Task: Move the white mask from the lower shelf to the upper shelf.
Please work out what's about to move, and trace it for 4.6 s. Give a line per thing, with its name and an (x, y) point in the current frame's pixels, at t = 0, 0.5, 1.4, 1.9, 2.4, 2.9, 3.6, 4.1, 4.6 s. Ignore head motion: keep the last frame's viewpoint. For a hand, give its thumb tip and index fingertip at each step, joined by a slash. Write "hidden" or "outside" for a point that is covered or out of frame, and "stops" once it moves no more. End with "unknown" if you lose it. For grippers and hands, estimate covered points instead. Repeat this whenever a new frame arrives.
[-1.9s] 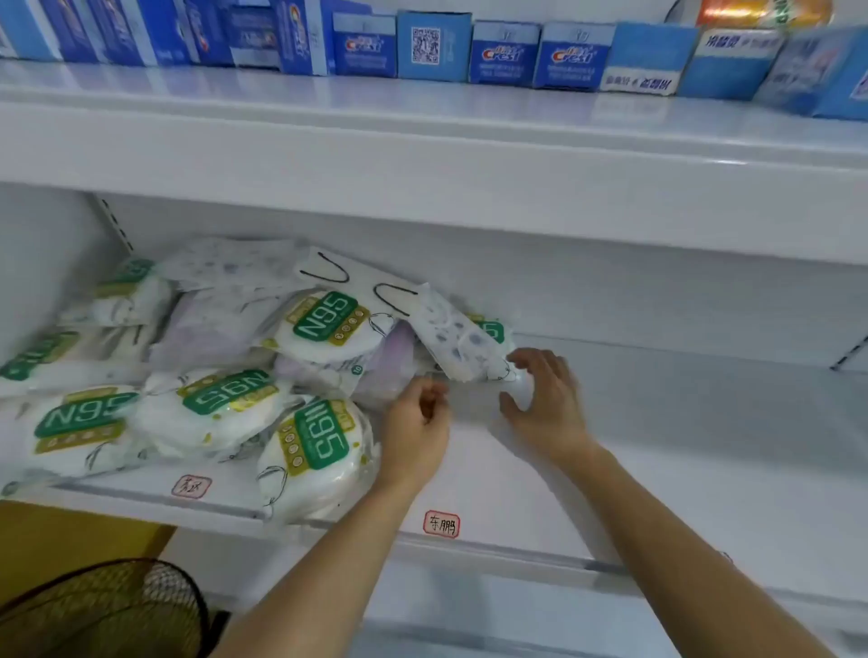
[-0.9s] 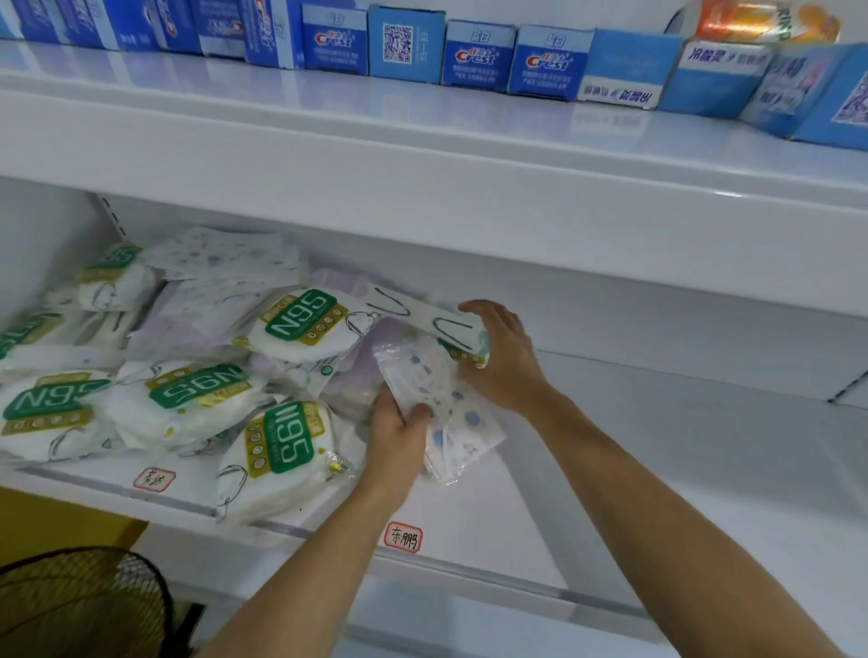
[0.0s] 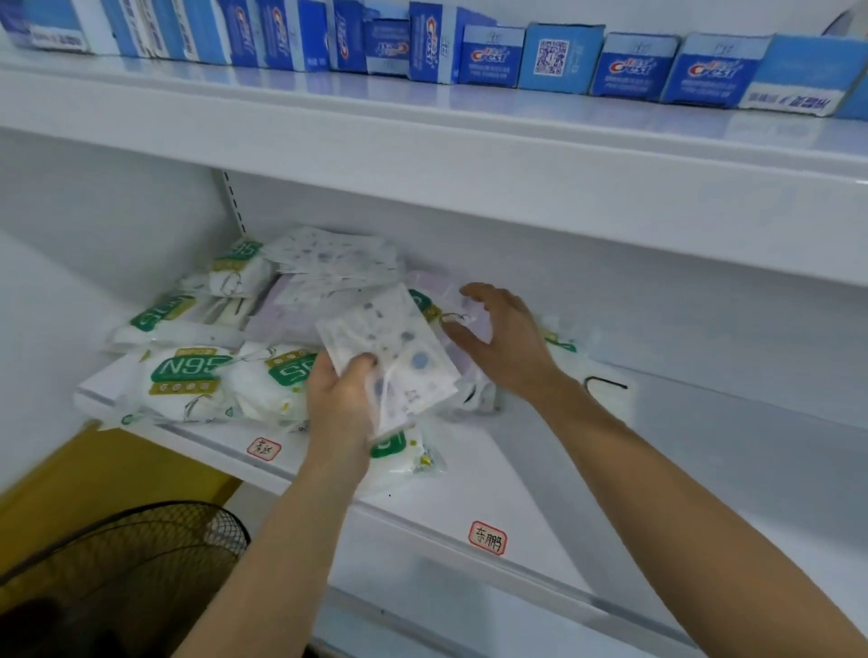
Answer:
bunch of white patterned masks: (391, 355) (388, 386) (300, 370) (297, 341) (249, 335) (214, 345) (237, 361) (254, 372) (539, 404)
green-labeled N95 mask pack: (426, 308) (483, 319) (490, 322) (494, 323) (494, 323) (494, 323) (494, 323) (494, 323) hidden
left hand: (376, 358)/(368, 332) (369, 382)/(347, 342) (283, 377)/(273, 336) (242, 317)/(278, 307) (245, 331)/(230, 320) (215, 349)/(214, 330) (221, 363)/(234, 345) (242, 362)/(257, 345) (547, 437)/(537, 391)
right hand: (451, 323)/(462, 295) (513, 332)/(526, 298) (348, 257)/(327, 237) (354, 305)/(310, 263) (343, 276)/(327, 259) (358, 261)/(346, 265) (354, 251)/(358, 267) (357, 267)/(361, 294) (574, 418)/(645, 360)

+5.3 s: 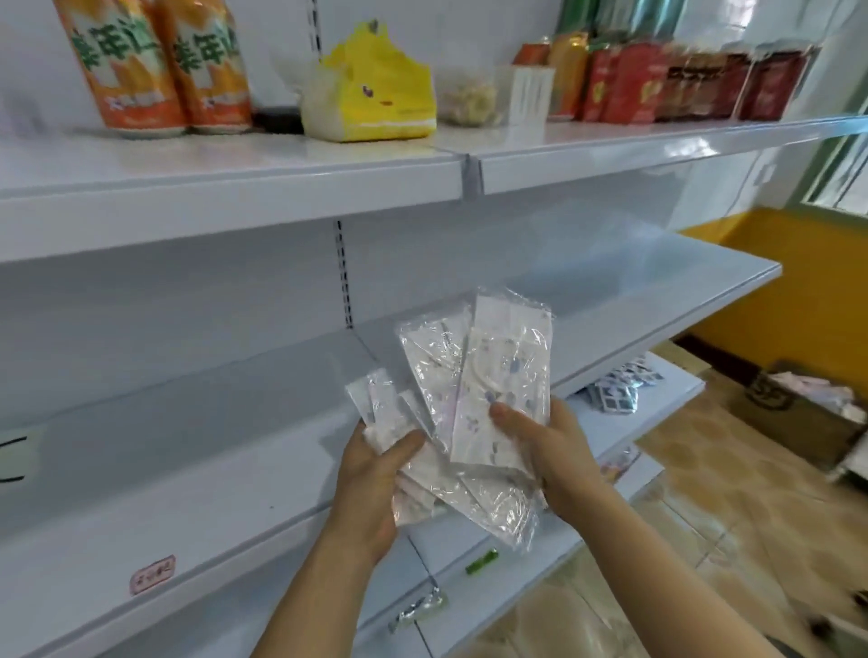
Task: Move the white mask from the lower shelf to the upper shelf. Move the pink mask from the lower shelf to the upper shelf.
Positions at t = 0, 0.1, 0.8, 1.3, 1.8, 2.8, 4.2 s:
bunch of white patterned masks: (461, 414) (501, 393) (614, 300) (648, 249) (682, 238) (679, 242) hidden
left hand: (424, 442)/(409, 418) (459, 412)/(439, 395) (560, 292)/(556, 288) (630, 251)/(611, 252) (677, 235)/(644, 237) (643, 245)/(642, 247) (360, 419)/(334, 402)
right hand: (493, 412)/(497, 396) (539, 392)/(543, 377) (655, 301)/(653, 293) (674, 252)/(670, 247) (700, 242)/(699, 242) (700, 244)/(697, 251) (451, 339)/(429, 318)

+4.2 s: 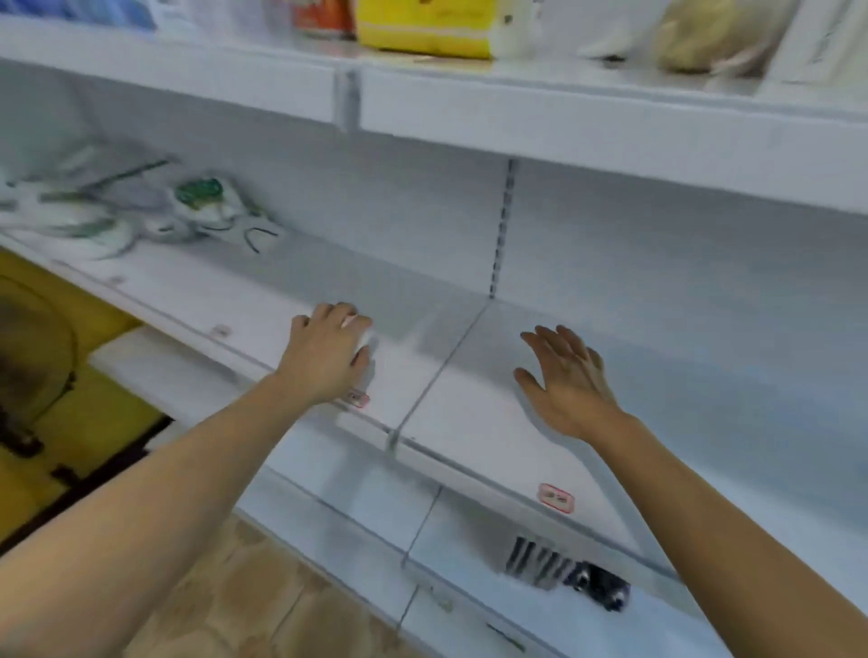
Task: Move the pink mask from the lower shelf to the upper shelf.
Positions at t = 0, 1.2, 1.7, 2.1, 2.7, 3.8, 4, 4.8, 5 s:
bunch of pink masks: hidden (135, 174) (135, 174) (135, 174) (118, 174) (65, 193) (81, 207) (82, 226) (85, 227)
left hand: (365, 349)/(366, 323) (112, 227)/(110, 234) (111, 226)/(121, 222) (90, 189)/(95, 192) (68, 150)/(87, 161) (16, 157)/(41, 166) (33, 182)/(52, 185) (34, 199)/(51, 199) (36, 203)/(52, 200)
right hand: (522, 364)/(529, 328) (155, 217)/(149, 196) (146, 200)/(149, 180) (118, 187)/(140, 177) (74, 187)/(56, 159) (23, 165)/(23, 167) (38, 148)/(41, 155) (73, 197)/(102, 169) (98, 196)/(111, 169)

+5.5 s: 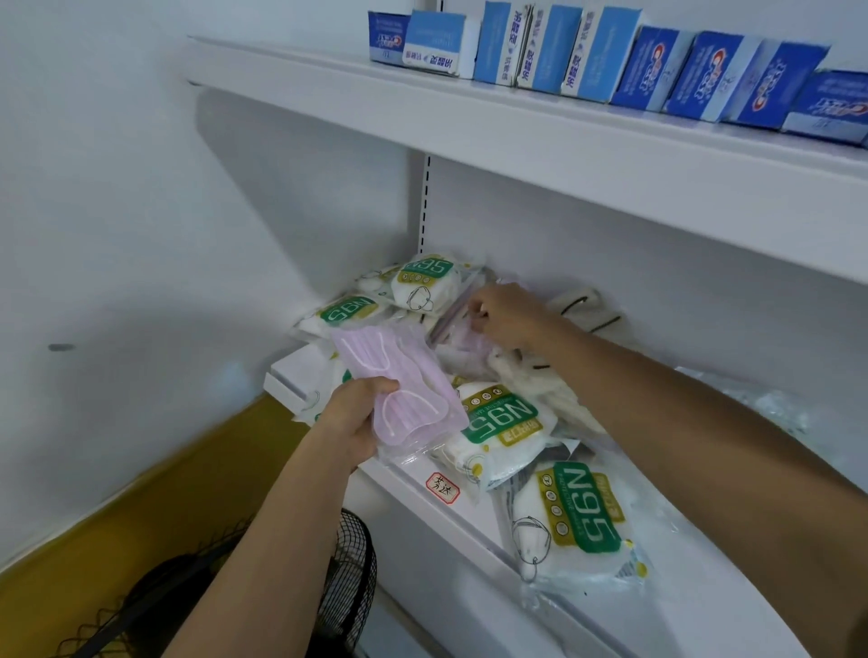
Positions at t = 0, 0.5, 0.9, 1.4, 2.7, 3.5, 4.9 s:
bunch of pink masks: (401, 385) (443, 362) (431, 375) (446, 362) (401, 376) (407, 373) (724, 473)
single white patterned mask: hidden (437, 288) (454, 334) (505, 303) (604, 360) hidden hidden
left hand: (399, 390)/(403, 374) (418, 300)/(449, 311) (447, 350)/(460, 339) (459, 362)/(458, 350) (410, 380)/(402, 361) (410, 379)/(409, 362) (731, 484)/(711, 415)
right hand: (474, 322)/(475, 323) (479, 324)/(464, 323) (467, 377)/(454, 314) (520, 321)/(517, 307) (461, 257)/(469, 230) (428, 342)/(442, 319) (765, 469)/(810, 426)

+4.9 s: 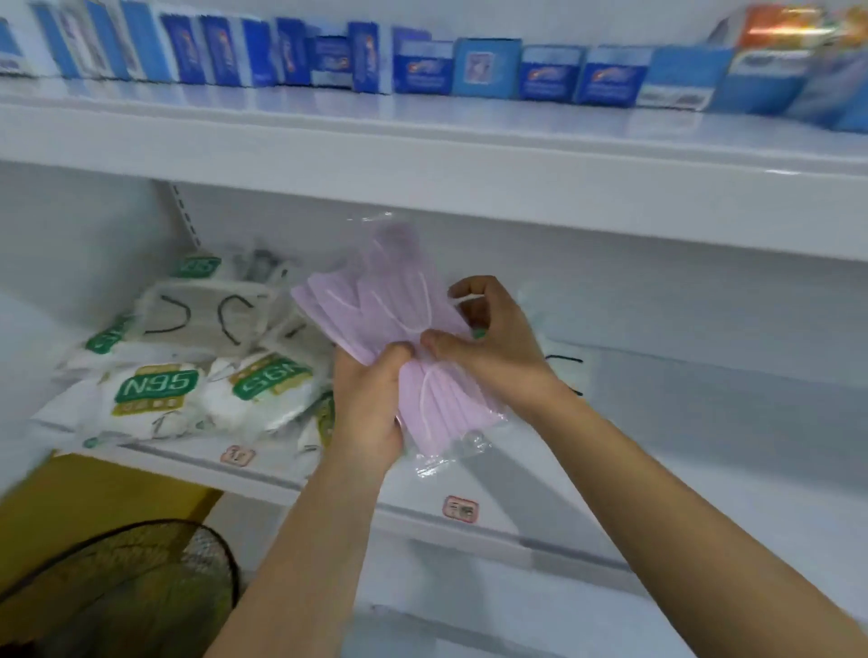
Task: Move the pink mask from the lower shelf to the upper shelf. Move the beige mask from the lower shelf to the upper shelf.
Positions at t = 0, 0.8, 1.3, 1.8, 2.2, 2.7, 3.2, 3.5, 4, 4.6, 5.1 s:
bunch of pink masks: (407, 350) outside outside outside outside outside outside outside outside outside hidden
left hand: (413, 356)/(396, 312) outside outside outside outside outside outside outside outside outside outside
right hand: (418, 336)/(447, 297) outside outside outside outside outside outside outside outside outside outside

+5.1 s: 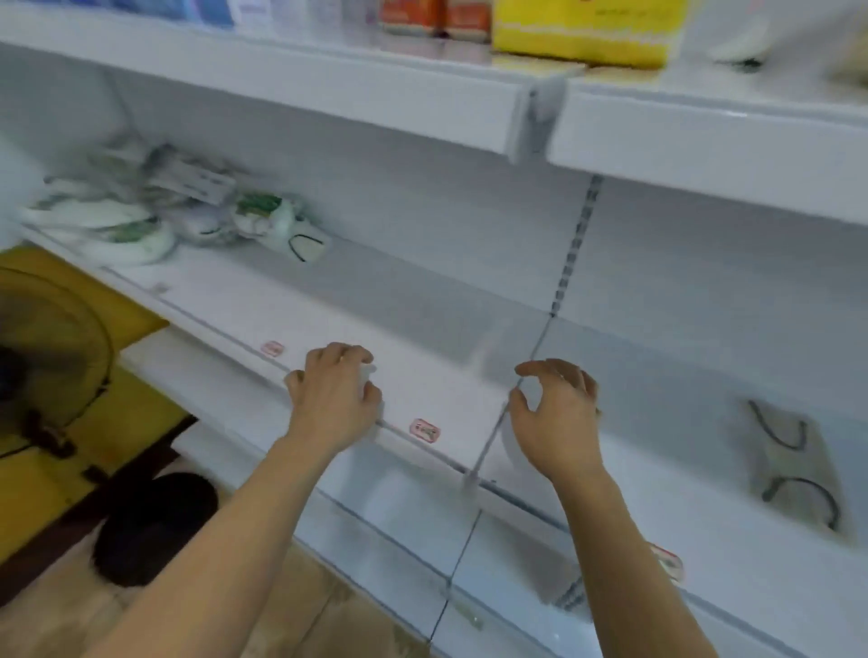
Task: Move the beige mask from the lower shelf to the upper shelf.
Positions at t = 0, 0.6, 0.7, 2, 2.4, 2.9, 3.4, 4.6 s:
bunch of beige masks with black loops: (125, 165) (125, 165) (125, 165) (114, 141) (133, 177) (113, 161) (101, 154) (105, 178)
left hand: (368, 381)/(371, 356) (109, 301)/(104, 278) (104, 280)/(100, 259) (101, 144)/(98, 131) (117, 161)/(140, 154) (111, 150)/(124, 148) (86, 165)/(83, 154) (96, 175)/(76, 143)
right hand: (515, 391)/(514, 372) (203, 284)/(204, 268) (193, 265)/(194, 248) (161, 174)/(155, 147) (169, 172)/(166, 182) (111, 155)/(109, 148) (127, 188)/(148, 173) (181, 175)/(202, 182)

